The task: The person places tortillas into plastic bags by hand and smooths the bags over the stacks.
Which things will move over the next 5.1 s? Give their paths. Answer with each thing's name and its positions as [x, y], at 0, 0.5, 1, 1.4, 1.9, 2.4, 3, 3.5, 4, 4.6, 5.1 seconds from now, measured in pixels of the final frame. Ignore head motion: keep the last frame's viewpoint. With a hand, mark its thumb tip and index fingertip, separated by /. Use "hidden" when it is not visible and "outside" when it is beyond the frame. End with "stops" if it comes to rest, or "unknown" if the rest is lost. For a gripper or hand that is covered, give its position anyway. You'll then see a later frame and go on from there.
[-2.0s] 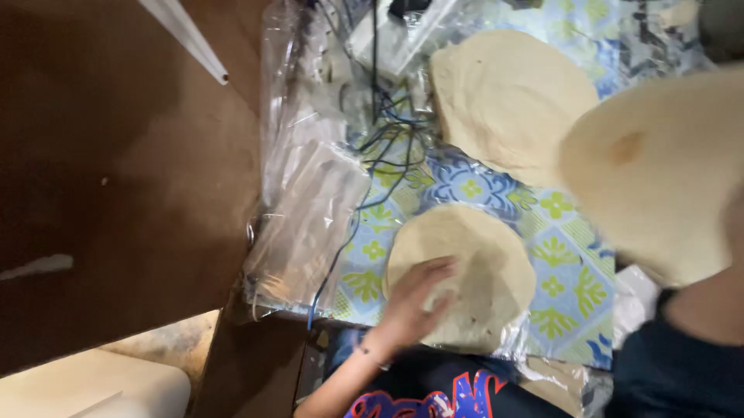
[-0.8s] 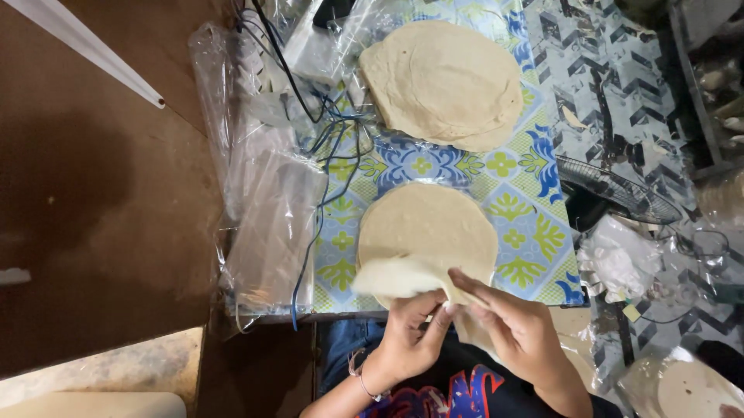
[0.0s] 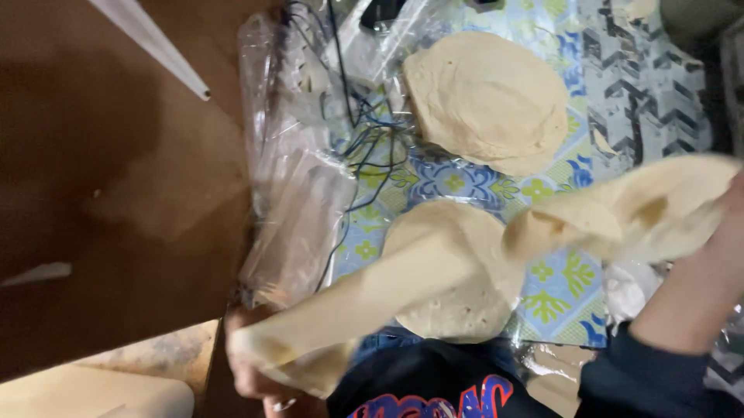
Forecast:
tortilla with a large brown spot: [634, 215] [501, 117] stops
pale tortilla with small dark specks: [349, 308] [325, 339] [457, 327] [449, 259] [452, 252] stops
clear plastic sheet: hidden hidden hidden hidden hidden [282, 226] [434, 265] [445, 255] [442, 245] [437, 242] [437, 242]
left hand: [265, 336]/[269, 303] [279, 357]/[294, 347] [381, 279]/[395, 265] [400, 252]/[384, 228] [392, 268]/[381, 242] [307, 218]/[309, 213] [380, 237]/[386, 242] [383, 255]/[367, 235] [376, 284]/[368, 257] [370, 280]/[361, 259] [368, 278]/[363, 258]
right hand: [720, 180]/[703, 170] [461, 183]/[459, 163] [495, 302]/[488, 284] [502, 251]/[515, 253] [500, 270]/[526, 244] [495, 264]/[518, 241] [489, 256]/[507, 230] [512, 240]/[533, 226] [509, 287]/[540, 258] [500, 146]/[539, 137] [528, 97]/[534, 104]

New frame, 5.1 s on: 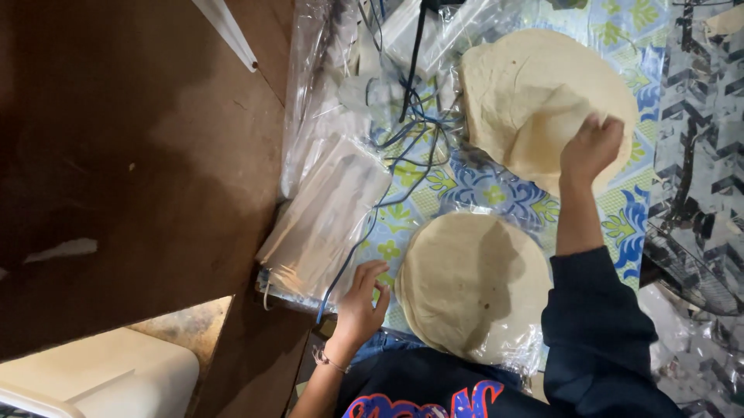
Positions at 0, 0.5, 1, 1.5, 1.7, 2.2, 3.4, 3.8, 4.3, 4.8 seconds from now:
tortilla with a large brown spot: [564, 142] [512, 350] [469, 282] [476, 279] [479, 280] [473, 279] stops
clear plastic sheet: hidden hidden hidden hidden hidden hidden [322, 216] [324, 228] [326, 227] [454, 338]
bundle of clear plastic bags: [324, 218] [324, 218] [324, 218] [324, 218] [324, 218] [324, 218] [318, 222] [321, 238] [330, 216] [330, 216]
left hand: [387, 289]/[385, 268] [468, 347]/[454, 281] [419, 266]/[403, 242] [414, 277]/[407, 254] [410, 279]/[408, 258] [327, 219]/[319, 201] [343, 214]/[345, 209] [331, 191]/[313, 194] [254, 169]/[255, 167] [373, 261]/[378, 254]
right hand: [594, 118]/[598, 126] [596, 350]/[562, 316] [530, 278]/[550, 255] [536, 285]/[550, 283] [531, 288]/[549, 285] [540, 292]/[560, 280] [532, 291]/[541, 280] [530, 293]/[539, 281] [508, 292]/[515, 280] [549, 341]/[491, 306]

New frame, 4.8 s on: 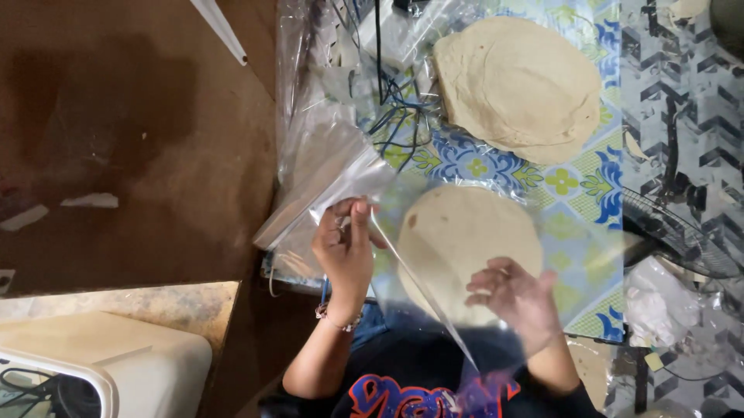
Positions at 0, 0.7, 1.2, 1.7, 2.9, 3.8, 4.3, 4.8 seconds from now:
plain pale tortilla: [521, 88] [521, 88] [521, 88] [521, 88] [521, 88] [521, 88] [523, 84] [550, 81]
clear plastic sheet: [448, 279] [447, 253] [449, 246] [481, 242] [503, 232] [473, 248] stops
clear plastic sheet: hidden hidden hidden [321, 203] [250, 164] stops
left hand: [364, 208]/[369, 204] [429, 238]/[407, 213] [458, 254]/[443, 229] [281, 183]/[277, 180] [463, 241]/[457, 222] [404, 261]/[391, 243] [387, 237]/[379, 228] [385, 236]/[380, 230]
right hand: [542, 285]/[485, 263] [484, 256]/[488, 263] [467, 279]/[471, 280] [557, 261]/[564, 276] [583, 258]/[579, 269] [536, 271]/[575, 261] [500, 126]/[512, 105] [567, 97]/[567, 95]

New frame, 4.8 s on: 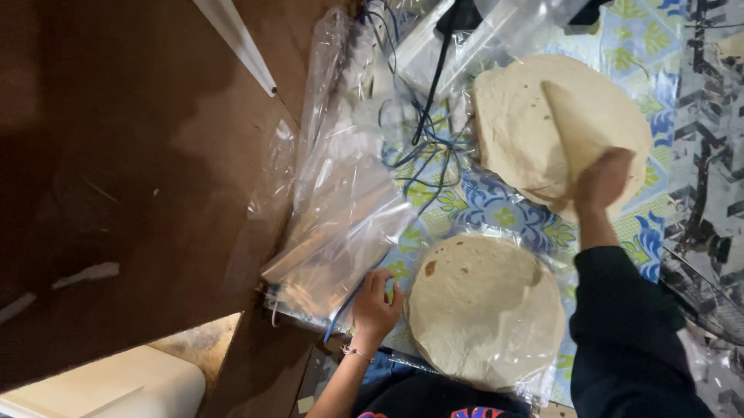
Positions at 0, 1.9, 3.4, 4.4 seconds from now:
plain pale tortilla: [591, 137] outside [487, 316] [481, 318]
clear plastic sheet: [270, 176] [270, 176] [270, 176] [314, 238]
left hand: [396, 284]/[391, 276] outside/[524, 361] [423, 286]/[416, 278] [326, 213]/[327, 206]
right hand: [605, 154]/[605, 152] outside/[742, 406] [550, 304]/[557, 301] [535, 321]/[563, 304]

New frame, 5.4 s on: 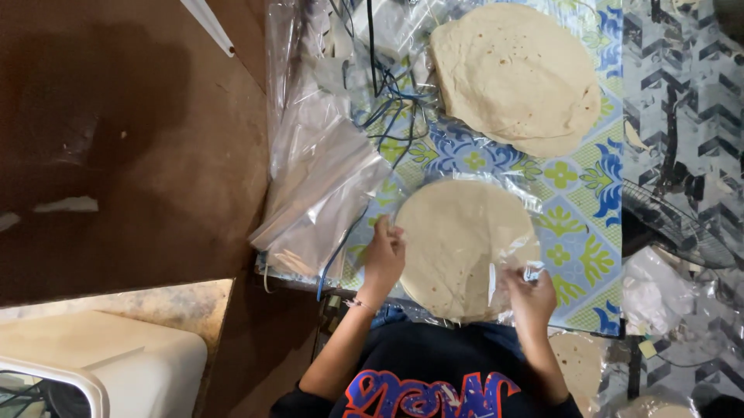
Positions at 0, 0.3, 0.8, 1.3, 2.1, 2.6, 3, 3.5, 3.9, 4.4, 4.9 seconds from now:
tortilla with brown freckles: [517, 79] [517, 79] [517, 79] [517, 79] [516, 82] [518, 141] [519, 201] [522, 301] [482, 218] [462, 251] [461, 248]
left hand: [401, 241]/[386, 216] [409, 209]/[406, 191] [402, 252]/[382, 221] [396, 288]/[390, 251] [385, 280]/[380, 269] [383, 281]/[378, 270] [425, 276]/[407, 243] [449, 285]/[458, 273] [433, 248]/[454, 234] [415, 297]/[424, 283] [332, 185]/[324, 168]
right hand: [508, 268]/[517, 273] [526, 258]/[529, 259] [522, 277]/[526, 275] [519, 274]/[520, 257] [475, 123]/[473, 111] unknown

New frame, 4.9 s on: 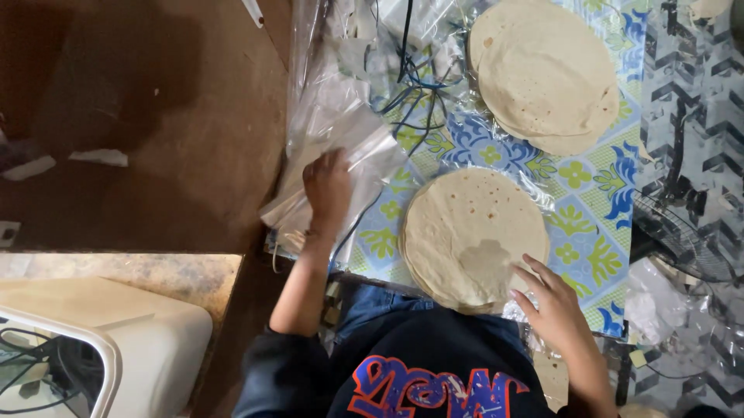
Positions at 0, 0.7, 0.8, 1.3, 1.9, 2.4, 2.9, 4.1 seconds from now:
clear plastic sheet: hidden hidden hidden [473, 100] [473, 109] [481, 110] [490, 116] [473, 275]
left hand: [348, 166]/[342, 148] [373, 169]/[371, 149] [374, 168]/[362, 145] [459, 113]/[458, 99] [461, 114]/[459, 106] [463, 105]/[464, 106] [496, 80]/[502, 70] [397, 211]/[460, 232]
right hand: [513, 293]/[514, 268] [505, 284]/[507, 259] [507, 284]/[512, 260] [505, 293]/[509, 268] [508, 294]/[512, 270] [510, 299]/[515, 276] [509, 282]/[514, 257] [554, 238]/[562, 219]

